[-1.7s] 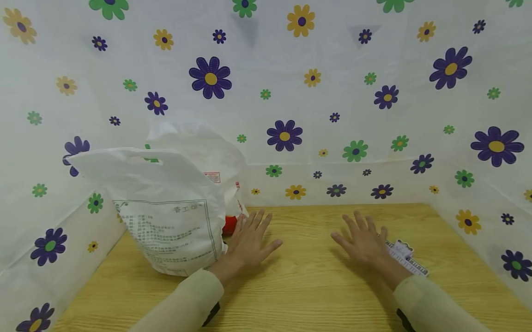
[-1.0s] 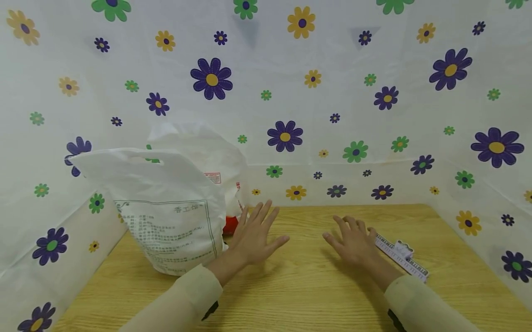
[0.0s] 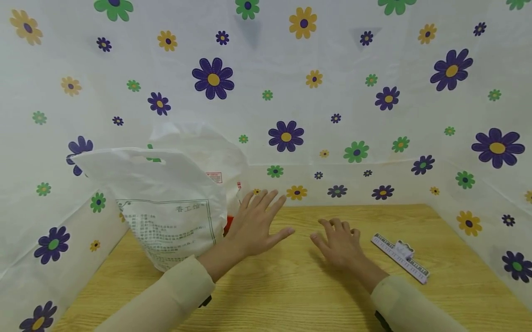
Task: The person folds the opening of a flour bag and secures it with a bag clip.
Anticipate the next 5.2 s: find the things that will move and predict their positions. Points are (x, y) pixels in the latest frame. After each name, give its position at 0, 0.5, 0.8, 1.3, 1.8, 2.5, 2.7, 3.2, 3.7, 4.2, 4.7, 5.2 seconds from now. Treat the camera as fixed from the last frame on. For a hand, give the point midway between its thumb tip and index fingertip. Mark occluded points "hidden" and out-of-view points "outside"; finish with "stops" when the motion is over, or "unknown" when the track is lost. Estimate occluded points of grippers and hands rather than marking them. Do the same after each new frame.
left hand: (280, 209) (276, 201) (272, 195) (267, 188) (260, 181) (249, 168) (245, 164) (232, 159) (216, 154) (200, 149) (177, 145) (155, 156)
right hand: (305, 223) (297, 225) (293, 227) (288, 227) (285, 228) (279, 229) (277, 228) (265, 230) (251, 234) (239, 238) (229, 244) (227, 249)

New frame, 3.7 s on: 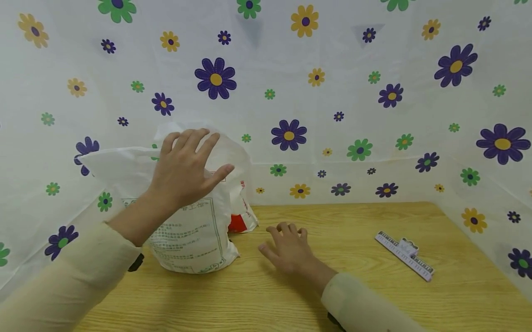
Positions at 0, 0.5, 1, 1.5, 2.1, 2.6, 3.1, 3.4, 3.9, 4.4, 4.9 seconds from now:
white flour bag with green print: (185, 220) (185, 220) (185, 220) (173, 213) (177, 212) (183, 213) (195, 214) (206, 214) (216, 214) (231, 214) (250, 213)
left hand: (219, 153) (203, 148) (180, 144) (160, 155) (159, 151) (167, 151) (177, 152) (185, 152) (191, 153) (192, 154) (202, 153)
right hand: (255, 233) (242, 236) (233, 242) (231, 247) (231, 246) (239, 247) (248, 248) (253, 249) (262, 248) (274, 247) (287, 247)

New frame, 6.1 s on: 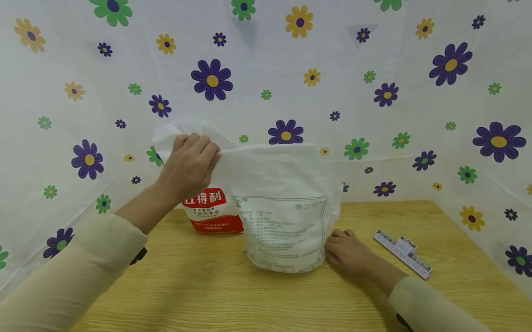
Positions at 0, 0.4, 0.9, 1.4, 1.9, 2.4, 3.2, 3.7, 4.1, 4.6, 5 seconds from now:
white flour bag with green print: (280, 209) (294, 208) (300, 207) (300, 207) (299, 207) (300, 208) stops
left hand: (214, 156) (226, 157) (243, 150) (264, 148) (268, 148) (272, 147) (280, 158) (297, 170) stops
right hand: (313, 247) (322, 244) (332, 224) (346, 173) (332, 178) (335, 185) (331, 195) (318, 181) (314, 186) (316, 189) (320, 189)

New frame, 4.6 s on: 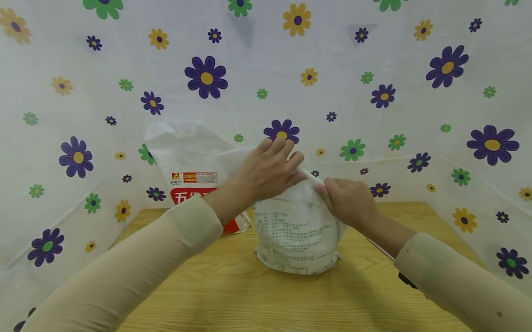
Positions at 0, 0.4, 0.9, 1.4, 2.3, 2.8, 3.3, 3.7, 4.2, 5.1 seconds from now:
lavender bag clip: (379, 248) (379, 248) (379, 248) (379, 248) (379, 248) (390, 269) (388, 267) (388, 262) (383, 228) (376, 218)
right hand: (312, 191) (316, 191) (330, 190) (356, 197) (374, 230) (377, 243) (372, 244) (366, 239) (367, 214) (362, 203)

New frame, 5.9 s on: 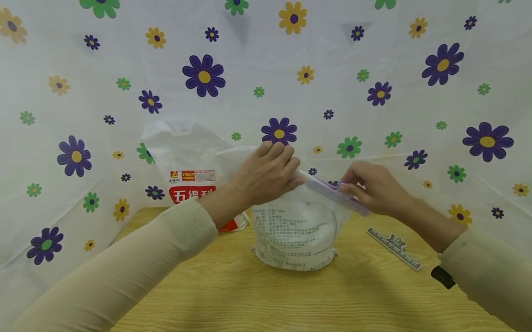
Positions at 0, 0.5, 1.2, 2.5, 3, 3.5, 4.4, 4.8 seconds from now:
lavender bag clip: (338, 195) (322, 185) (314, 178) (312, 171) stops
left hand: (285, 172) (287, 172) (289, 167) (224, 159) (233, 199) (255, 223) (262, 242) (259, 243)
right hand: (328, 186) (309, 172) (302, 163) (328, 196) (319, 228) (307, 241) stops

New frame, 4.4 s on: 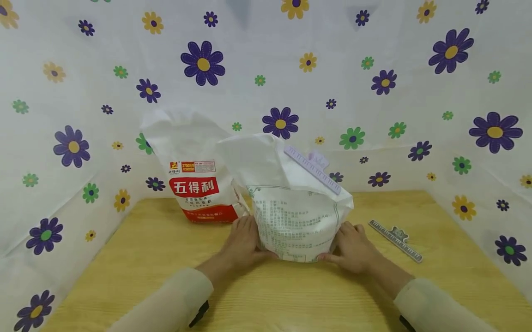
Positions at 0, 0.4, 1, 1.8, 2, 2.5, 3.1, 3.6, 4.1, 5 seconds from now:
white flour bag with green print: (293, 200) (294, 199) (294, 195) (294, 189) (293, 187) (293, 182) (293, 176) (292, 172) (293, 168) (292, 165)
left hand: (262, 234) (260, 235) (262, 231) (260, 227) (260, 225) (260, 222) (261, 217) (262, 214) (262, 209) (261, 203)
right hand: (306, 239) (307, 237) (309, 233) (311, 228) (310, 226) (310, 223) (310, 218) (310, 213) (309, 207) (310, 206)

